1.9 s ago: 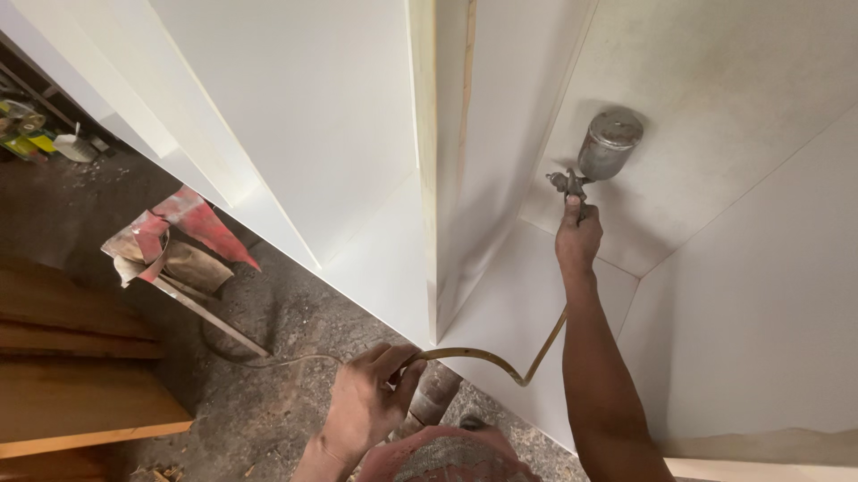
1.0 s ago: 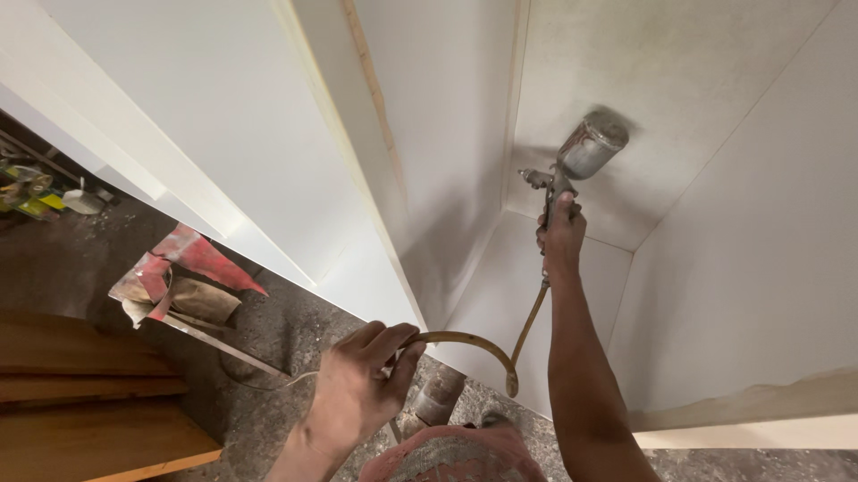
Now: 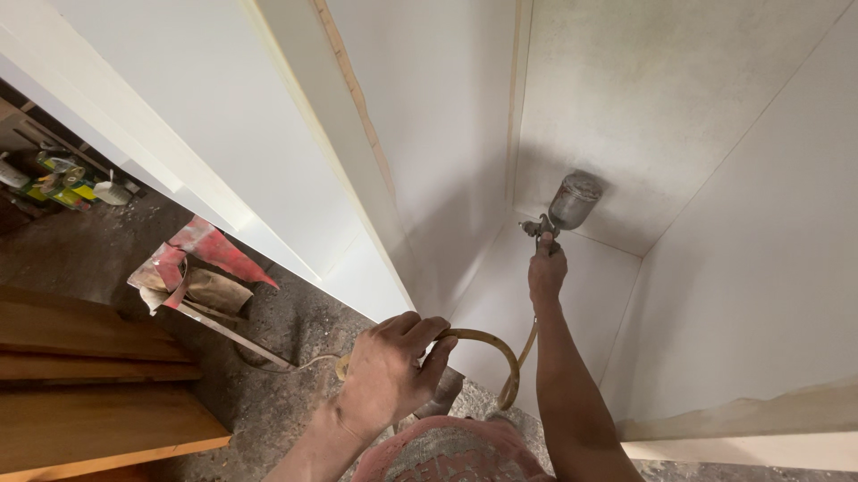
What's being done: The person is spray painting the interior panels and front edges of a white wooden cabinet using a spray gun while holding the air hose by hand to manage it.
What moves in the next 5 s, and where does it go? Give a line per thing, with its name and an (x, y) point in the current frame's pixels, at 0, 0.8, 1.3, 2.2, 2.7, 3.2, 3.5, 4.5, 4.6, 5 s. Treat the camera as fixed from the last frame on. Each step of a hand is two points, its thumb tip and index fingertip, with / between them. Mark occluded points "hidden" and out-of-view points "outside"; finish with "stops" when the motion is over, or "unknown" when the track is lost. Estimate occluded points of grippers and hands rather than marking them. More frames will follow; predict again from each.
metal spray gun with paint cup: (558, 221) (570, 144) (614, 76) (570, 159) (551, 205) (558, 174) (578, 109) outside (618, 11) (600, 59)
yellowish air hose: (483, 336) (485, 330) (490, 332) (490, 336) (493, 345) (491, 338) (487, 313) stops
left hand: (449, 340)/(443, 334) (444, 336)/(439, 326) (441, 343)/(439, 327) (443, 338)/(441, 328) (456, 344)/(452, 339) (447, 341)/(446, 334) (438, 322)/(436, 312) (423, 322)/(424, 304) stops
right hand: (548, 233)/(535, 253) (563, 167)/(550, 190) (612, 110)/(582, 140) (563, 183)/(548, 204) (543, 223)/(534, 240) (551, 193)/(539, 211) (570, 132)/(553, 156) (630, 20)/(594, 66) (626, 35)/(592, 80) (604, 82)/(576, 121)

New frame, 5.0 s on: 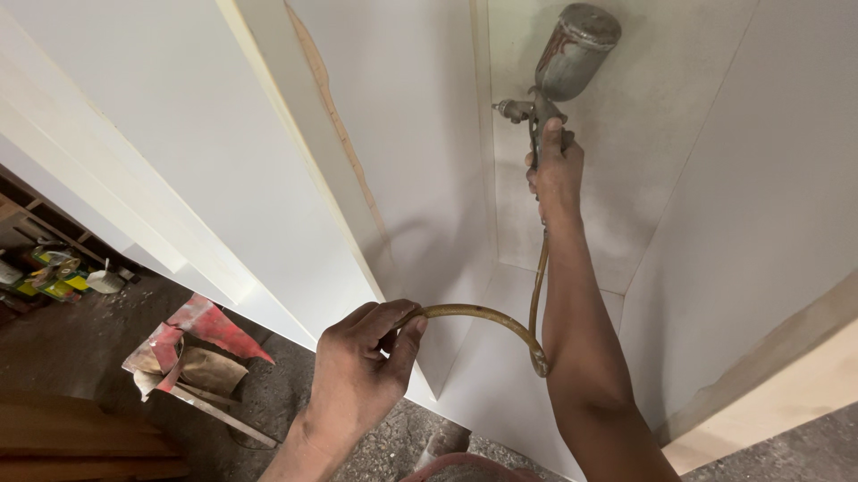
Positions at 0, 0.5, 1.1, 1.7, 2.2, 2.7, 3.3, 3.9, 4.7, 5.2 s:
metal spray gun with paint cup: (550, 96) (545, 137) (542, 178) (540, 213) (532, 235) (539, 123) outside outside outside outside
yellowish air hose: (473, 311) (479, 319) (489, 332) (498, 346) (495, 355) (486, 314) (464, 269) (458, 240) (476, 196) (473, 203)
left hand: (421, 324)/(419, 312) (425, 329)/(425, 317) (439, 337)/(438, 328) (449, 348)/(447, 347) (453, 358)/(449, 354) (435, 327)/(436, 319) (392, 302)/(392, 290) (379, 279)/(378, 265) (403, 215)/(406, 210) (400, 218)/(403, 213)
right hand: (555, 114)/(540, 148) (550, 155)/(537, 186) (544, 192)/(530, 215) (540, 226)/(529, 249) (526, 248)/(524, 264) (552, 152)/(533, 179) (571, 9)/(544, 62) outside outside outside/(547, 19)

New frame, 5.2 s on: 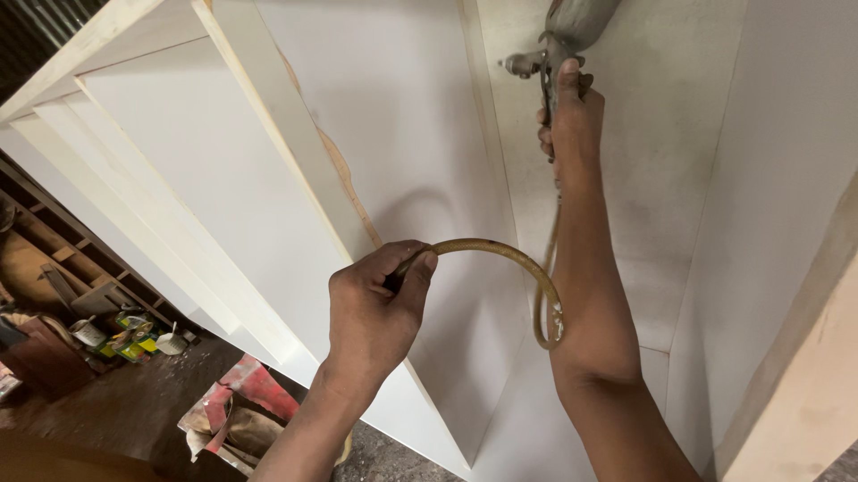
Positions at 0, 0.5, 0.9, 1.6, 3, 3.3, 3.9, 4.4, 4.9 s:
metal spray gun with paint cup: (559, 51) (544, 21) (542, 21) (551, 76) (546, 84) (551, 79) (554, 141) (557, 186) (570, 149)
yellowish air hose: (491, 245) (480, 235) (478, 237) (499, 261) (493, 265) (490, 274) (510, 292) (512, 306) (510, 314)
left hand: (430, 256)/(433, 253) (416, 256)/(420, 252) (416, 258)/(419, 253) (431, 271)/(432, 268) (416, 280)/(421, 277) (422, 285)/(424, 281) (446, 293)/(448, 290) (449, 303)/(454, 302) (453, 317)/(455, 313)
right hand: (573, 56)/(556, 100) (571, 18)/(529, 62) (573, 16)/(528, 59) (561, 80)/(538, 126) (562, 86)/(535, 131) (564, 84)/(541, 131) (559, 148)/(543, 178) (557, 192)/(549, 224) (567, 169)/(553, 196)

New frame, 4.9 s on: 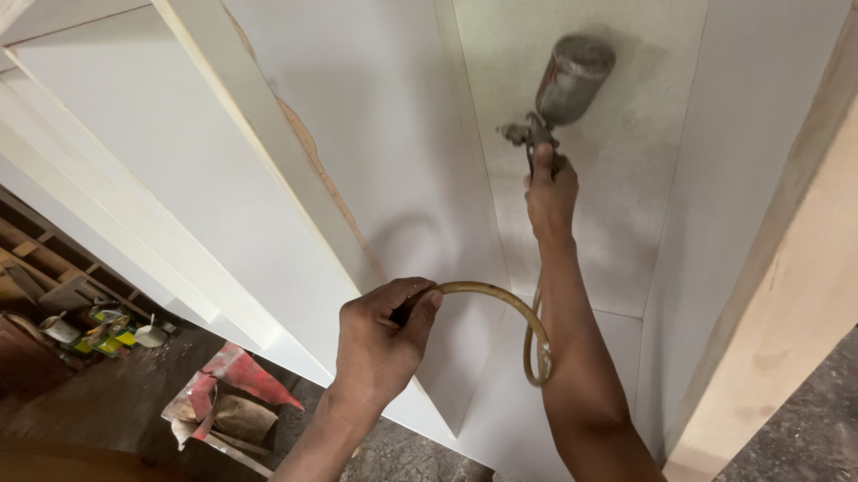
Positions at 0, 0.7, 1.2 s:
metal spray gun with paint cup: (547, 120) (530, 140) (535, 198)
yellowish air hose: (492, 291) (488, 309) (497, 335)
left hand: (434, 296)/(437, 292) (449, 325)/(447, 325) (465, 345)/(462, 350)
right hand: (544, 141)/(531, 169) (519, 164)/(525, 187) (525, 222)/(536, 235)

